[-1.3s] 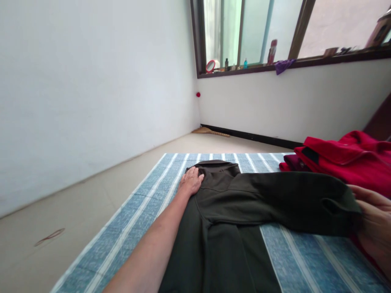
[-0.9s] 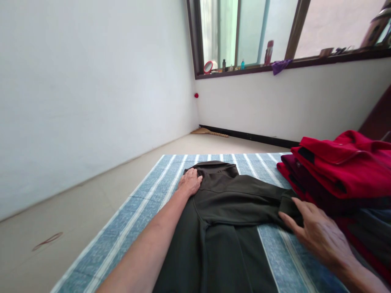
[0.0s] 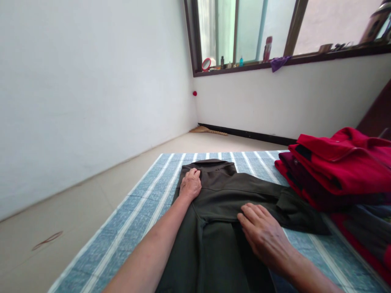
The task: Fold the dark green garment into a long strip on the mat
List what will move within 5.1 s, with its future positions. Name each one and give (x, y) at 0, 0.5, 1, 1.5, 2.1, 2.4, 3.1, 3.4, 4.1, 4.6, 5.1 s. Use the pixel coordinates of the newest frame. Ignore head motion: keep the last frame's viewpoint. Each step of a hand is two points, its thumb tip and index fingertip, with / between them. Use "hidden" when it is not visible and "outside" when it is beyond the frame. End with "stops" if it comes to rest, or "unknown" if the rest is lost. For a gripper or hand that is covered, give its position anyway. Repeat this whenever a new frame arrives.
dark green garment: (215, 220) (215, 222) (216, 221) (216, 221) (215, 221) (215, 221) (216, 221) (217, 221) (215, 223) (216, 230) (219, 229)
left hand: (198, 178)/(201, 173) (200, 177)/(201, 176) (201, 178)/(202, 176) (201, 178)/(202, 176) (205, 179)/(202, 176) (205, 178)/(203, 177) (208, 176)/(203, 171) (208, 176)/(202, 171) (207, 174)/(203, 175) (206, 230)/(209, 224) (204, 223)/(209, 222)
right hand: (247, 225)/(238, 222) (246, 227)/(243, 238) (234, 206)/(236, 212) (235, 180)/(236, 181) (240, 177)/(243, 175) (251, 215)/(247, 212) (259, 229)/(259, 235) (282, 209)/(283, 212) (308, 194)/(306, 187) (307, 197)/(300, 193) (308, 197)/(300, 193)

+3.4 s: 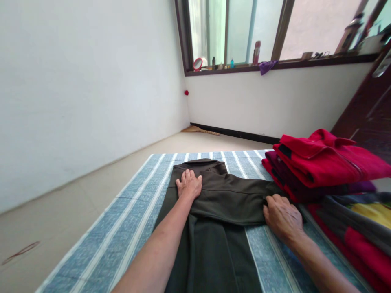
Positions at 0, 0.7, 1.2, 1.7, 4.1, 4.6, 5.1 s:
dark green garment: (208, 219) (206, 221) (207, 227) (209, 226) (202, 222) (202, 224) (199, 231)
left hand: (199, 176)/(194, 172) (198, 174)/(194, 176) (197, 227)/(200, 222) (195, 221)/(199, 220) (191, 178)/(191, 169) (187, 181)/(191, 169) (187, 187)/(191, 179)
right hand: (267, 204)/(267, 206) (287, 189)/(287, 183) (286, 192)/(281, 189) (287, 192)/(281, 189) unknown

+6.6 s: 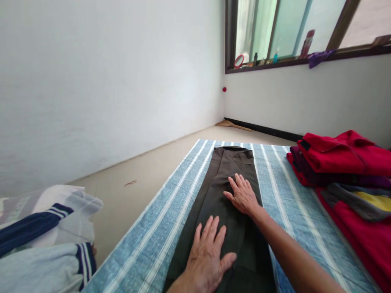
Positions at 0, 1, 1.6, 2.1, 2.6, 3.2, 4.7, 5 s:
dark green garment: (227, 210) (227, 195) (228, 192) (230, 206) stops
left hand: (233, 256)/(227, 229) (225, 178)/(223, 172) (229, 176)/(222, 169) (233, 184)/(225, 173) (235, 195)/(224, 181) unknown
right hand: (224, 192)/(229, 178) (215, 204)/(221, 188) (215, 203)/(221, 187) (224, 212)/(231, 195) (231, 226)/(234, 208) (233, 226)/(234, 211) (237, 220)/(241, 211) (238, 219)/(242, 211)

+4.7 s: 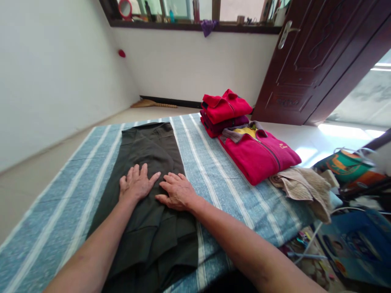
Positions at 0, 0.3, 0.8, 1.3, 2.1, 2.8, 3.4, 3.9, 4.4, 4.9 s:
right hand: (154, 199)/(160, 189) (154, 198)/(161, 189) (155, 198)/(161, 188) (155, 198)/(161, 188) (159, 198)/(160, 187) (158, 198)/(160, 189) (158, 202)/(159, 193) (157, 219)/(156, 206) (165, 244)/(160, 239) (178, 257)/(166, 248)

